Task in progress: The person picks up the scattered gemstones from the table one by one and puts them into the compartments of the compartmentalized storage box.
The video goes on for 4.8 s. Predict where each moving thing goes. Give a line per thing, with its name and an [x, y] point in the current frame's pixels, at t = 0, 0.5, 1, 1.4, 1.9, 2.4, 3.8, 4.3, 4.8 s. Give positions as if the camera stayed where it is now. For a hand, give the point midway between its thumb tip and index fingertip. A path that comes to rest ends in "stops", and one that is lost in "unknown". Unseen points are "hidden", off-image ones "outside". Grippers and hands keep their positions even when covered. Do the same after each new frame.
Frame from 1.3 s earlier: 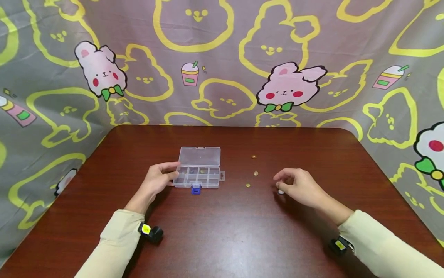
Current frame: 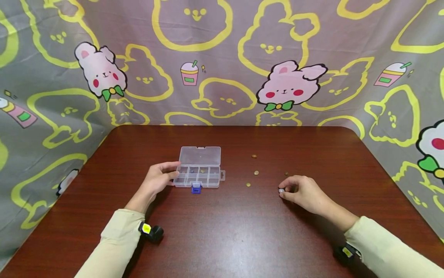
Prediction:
white round gemstone: [282, 191] [281, 191] [282, 191] [278, 189] [269, 189] [262, 186] [234, 177] [227, 175] [221, 171]
right hand: [281, 193] [281, 193] [281, 193] [276, 192] [268, 191] [261, 189] [233, 179] [225, 176] [219, 172]

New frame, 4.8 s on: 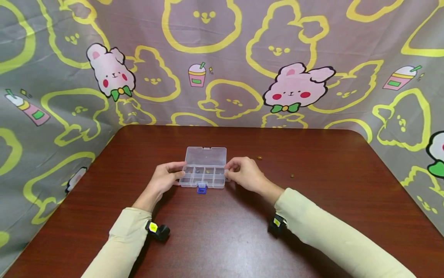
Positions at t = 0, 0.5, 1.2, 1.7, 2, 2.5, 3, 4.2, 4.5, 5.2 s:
right hand: [225, 173] [219, 170] [217, 169] [218, 169] [224, 168] [239, 173] [252, 183] [254, 187] stops

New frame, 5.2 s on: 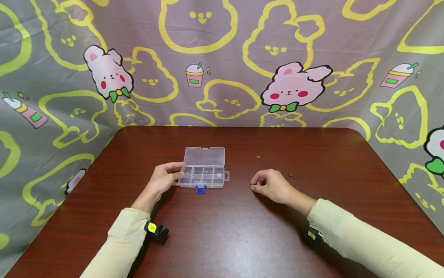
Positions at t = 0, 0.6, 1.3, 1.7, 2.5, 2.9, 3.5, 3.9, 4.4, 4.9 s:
yellow gemstone: [252, 186] [252, 186] [252, 186] [252, 186] [248, 183] [244, 180] [239, 178] [234, 176] [227, 176] [219, 175]
right hand: [252, 188] [252, 188] [253, 188] [253, 187] [249, 184] [244, 181] [239, 179] [233, 177] [226, 176] [218, 176]

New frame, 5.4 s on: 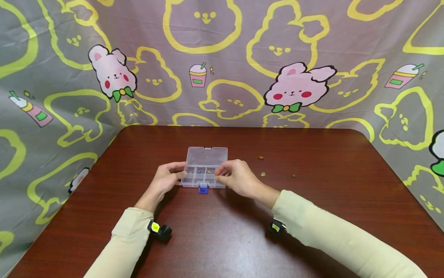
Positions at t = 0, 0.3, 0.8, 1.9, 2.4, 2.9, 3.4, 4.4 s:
yellow gemstone: [216, 176] [212, 177] [204, 177] [187, 177] stops
right hand: [215, 178] [211, 178] [203, 179] [186, 179] [185, 179] [185, 179] [192, 179] [248, 186]

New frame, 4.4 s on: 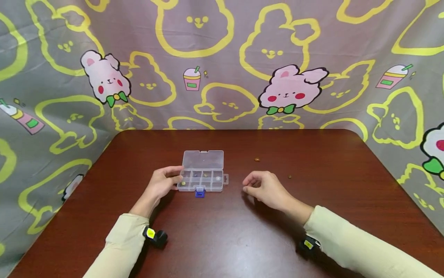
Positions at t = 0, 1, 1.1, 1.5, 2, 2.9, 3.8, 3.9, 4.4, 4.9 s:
small dark green gemstone: [290, 177] [290, 177] [290, 177] [290, 177] [290, 176] [289, 176] [286, 177] [285, 177] [277, 177] [269, 178]
right hand: [244, 189] [289, 181] [290, 180] [291, 178] [290, 177] [290, 178] [287, 179] [286, 179] [278, 180] [270, 180]

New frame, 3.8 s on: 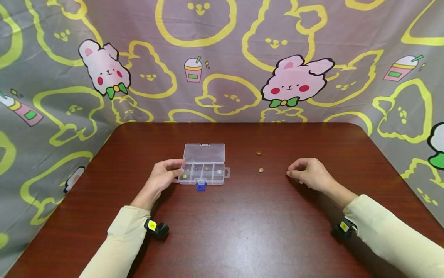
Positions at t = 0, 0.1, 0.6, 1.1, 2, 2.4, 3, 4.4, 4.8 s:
small dark green gemstone: [288, 171] [287, 172] [279, 172] [271, 172] [252, 175] [246, 175] [235, 174] [212, 173] [206, 173]
right hand: [289, 174] [288, 174] [280, 175] [272, 175] [254, 176] [246, 177] [235, 176] [211, 174] [205, 175]

